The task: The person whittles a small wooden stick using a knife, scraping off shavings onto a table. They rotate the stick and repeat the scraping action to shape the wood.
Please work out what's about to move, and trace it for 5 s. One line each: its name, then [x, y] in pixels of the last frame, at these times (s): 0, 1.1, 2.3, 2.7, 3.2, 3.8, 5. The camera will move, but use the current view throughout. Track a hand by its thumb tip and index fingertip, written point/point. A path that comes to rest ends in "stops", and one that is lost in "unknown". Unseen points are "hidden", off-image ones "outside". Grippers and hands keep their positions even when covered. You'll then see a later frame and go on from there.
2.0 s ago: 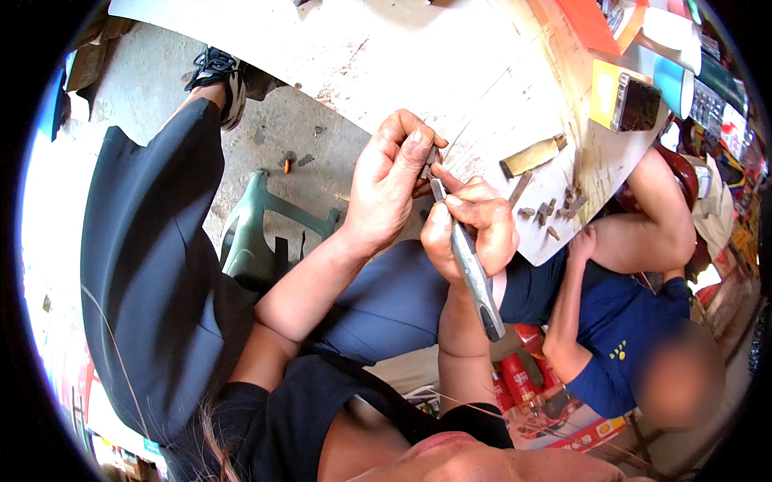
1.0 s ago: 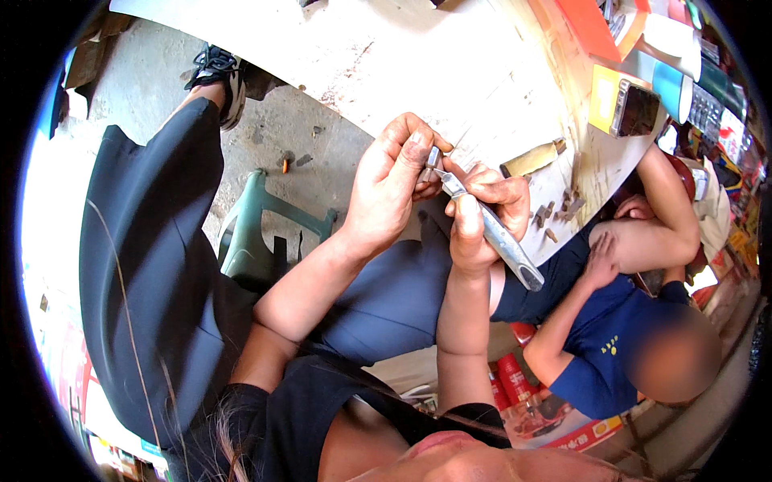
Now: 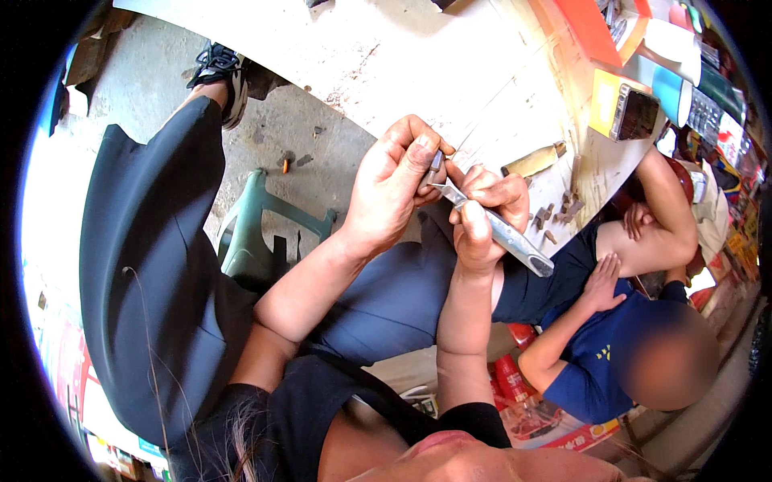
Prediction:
gray metal utility knife: [497, 230] [476, 265] [490, 258] [487, 260] [514, 249] [501, 251] [489, 261]
left hand: [429, 135]/[442, 154] [433, 141]/[440, 156] [438, 139]/[444, 157] [440, 140]/[443, 157] [444, 144]/[451, 158] [444, 149]/[458, 159] [447, 151]/[454, 156]
right hand: [468, 203]/[482, 198] [449, 210]/[467, 216] [459, 205]/[478, 210] [453, 204]/[473, 209] [488, 220]/[502, 216] [469, 221]/[483, 217] [462, 209]/[480, 211]

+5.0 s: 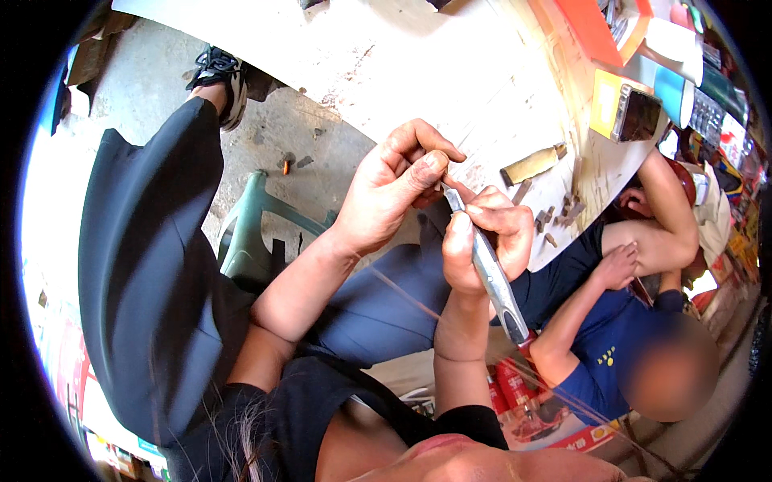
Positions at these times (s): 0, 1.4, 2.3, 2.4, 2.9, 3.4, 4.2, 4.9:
left hand: [442, 153]/[451, 157] [434, 145]/[450, 160] [435, 146]/[450, 164] [432, 145]/[447, 162] [433, 145]/[449, 165] [437, 146]/[453, 162] [431, 142]/[446, 163] [431, 140]/[447, 159]

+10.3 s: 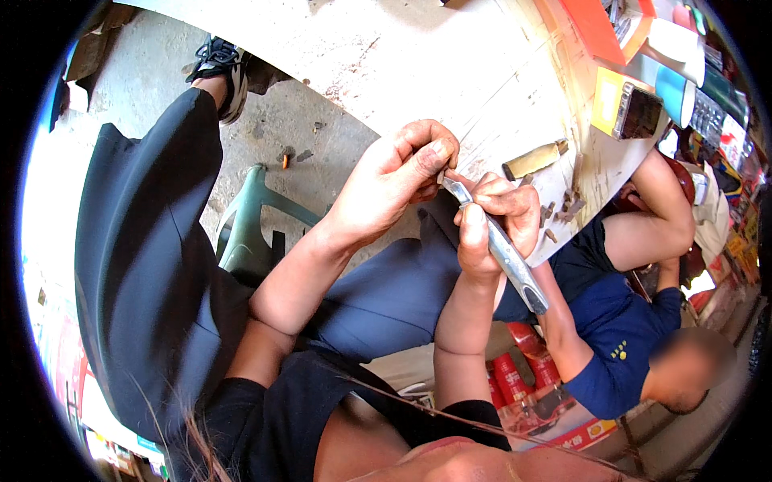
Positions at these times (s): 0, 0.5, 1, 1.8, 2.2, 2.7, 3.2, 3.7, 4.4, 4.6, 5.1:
right hand: [471, 204]/[489, 198] [458, 204]/[479, 202] [458, 205]/[479, 202] [461, 204]/[482, 202] [472, 211]/[492, 207] [468, 207]/[486, 200] [458, 204]/[477, 208] [467, 202]/[489, 205] stops

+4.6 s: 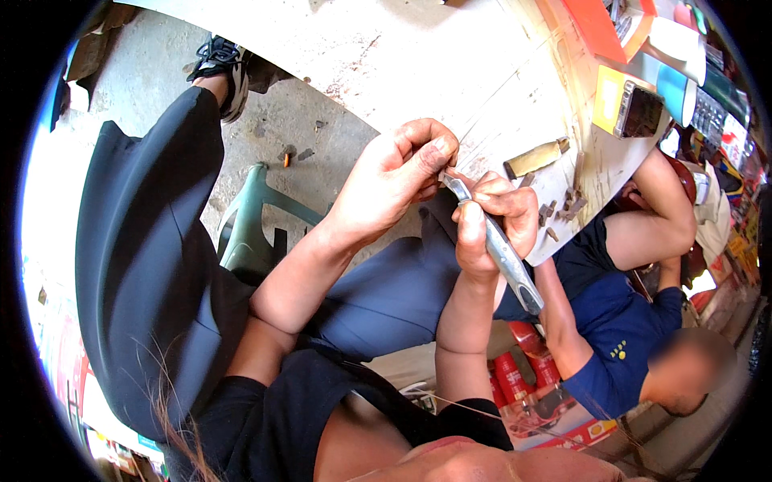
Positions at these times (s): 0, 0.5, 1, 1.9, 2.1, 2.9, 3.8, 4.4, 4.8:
right hand: [469, 202]/[487, 200] [469, 202]/[487, 200] [471, 207]/[489, 200] [456, 208]/[478, 206] [456, 210]/[476, 207] [460, 205]/[480, 202] [461, 205]/[481, 201] [460, 208]/[477, 204] [472, 209]/[487, 202]

